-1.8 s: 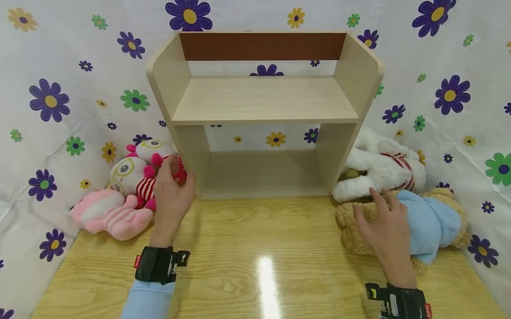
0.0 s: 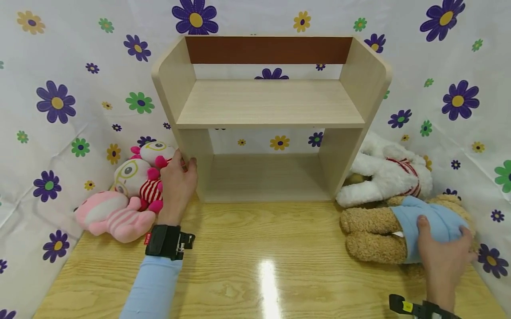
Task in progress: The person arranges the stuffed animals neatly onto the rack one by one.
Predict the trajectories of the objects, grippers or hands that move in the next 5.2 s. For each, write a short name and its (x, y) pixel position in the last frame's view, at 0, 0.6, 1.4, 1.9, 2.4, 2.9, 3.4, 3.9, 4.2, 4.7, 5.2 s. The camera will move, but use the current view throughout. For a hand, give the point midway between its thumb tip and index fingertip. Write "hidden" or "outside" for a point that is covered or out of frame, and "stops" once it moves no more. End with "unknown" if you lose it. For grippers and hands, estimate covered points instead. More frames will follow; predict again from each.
brown teddy bear in blue hoodie: (418, 230) (425, 228) (434, 185) (420, 183) (409, 184) (399, 184) (376, 184) (372, 187) (368, 187) (362, 190) (358, 191)
right hand: (426, 219) (440, 225) (424, 184) (411, 185) (404, 190) (393, 186) (366, 183) (357, 191) (347, 198) (340, 194) (338, 194)

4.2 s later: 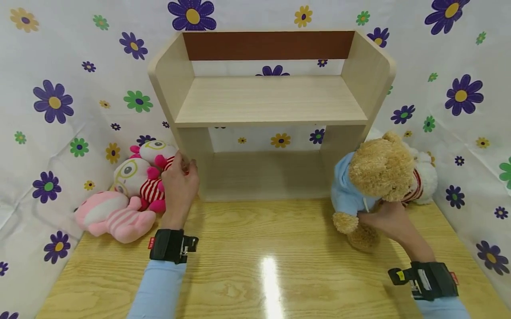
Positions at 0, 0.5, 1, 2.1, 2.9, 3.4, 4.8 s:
brown teddy bear in blue hoodie: (370, 186) (364, 189) (360, 189) (327, 191) (294, 173) (285, 167) (266, 161)
right hand: (349, 196) (342, 192) (339, 192) (311, 192) (284, 169) (280, 161) (261, 157)

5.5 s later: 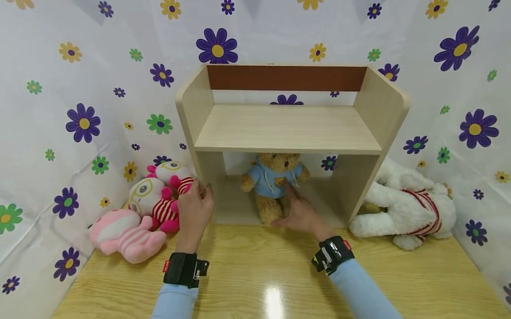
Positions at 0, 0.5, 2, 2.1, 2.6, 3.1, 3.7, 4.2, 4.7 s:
brown teddy bear in blue hoodie: (275, 183) (270, 183) (251, 183) stops
left hand: (204, 187) (203, 187) (202, 181) (201, 176) (203, 179) stops
right hand: (269, 198) (263, 197) (246, 197) (246, 197) (250, 203) (246, 220) (240, 220) (237, 214) (237, 213)

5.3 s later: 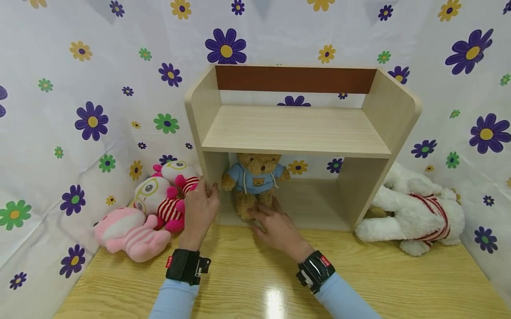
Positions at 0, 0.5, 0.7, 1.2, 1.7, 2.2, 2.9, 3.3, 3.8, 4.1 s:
right hand: (243, 215) (251, 218) (253, 222) (272, 230) (286, 239) (312, 238) (357, 227) (385, 216) (417, 211) (430, 217)

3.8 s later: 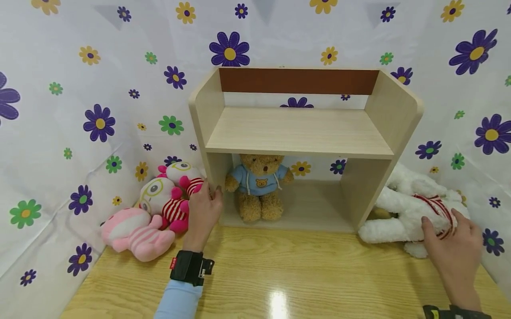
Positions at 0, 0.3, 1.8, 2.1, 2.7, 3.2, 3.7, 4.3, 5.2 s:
white teddy bear in striped sweater: (421, 219) (421, 219) (424, 219) (429, 216) (439, 212) (452, 206) (417, 210) (411, 215) (410, 217)
right hand: (421, 212) (435, 218) (428, 222) unknown

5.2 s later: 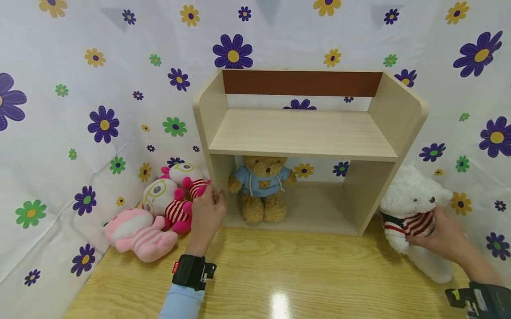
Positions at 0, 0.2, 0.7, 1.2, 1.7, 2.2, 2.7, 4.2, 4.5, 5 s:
white teddy bear in striped sweater: (414, 220) (414, 220) (413, 219) (412, 218) (413, 219) (414, 223) (417, 229) (408, 237) (398, 242) (379, 240)
left hand: (216, 192) (216, 190) (214, 178) (215, 180) stops
right hand: (398, 220) (394, 216) (388, 215) (389, 214) (389, 215) (391, 218) (393, 226) (384, 236) (377, 238) (360, 240)

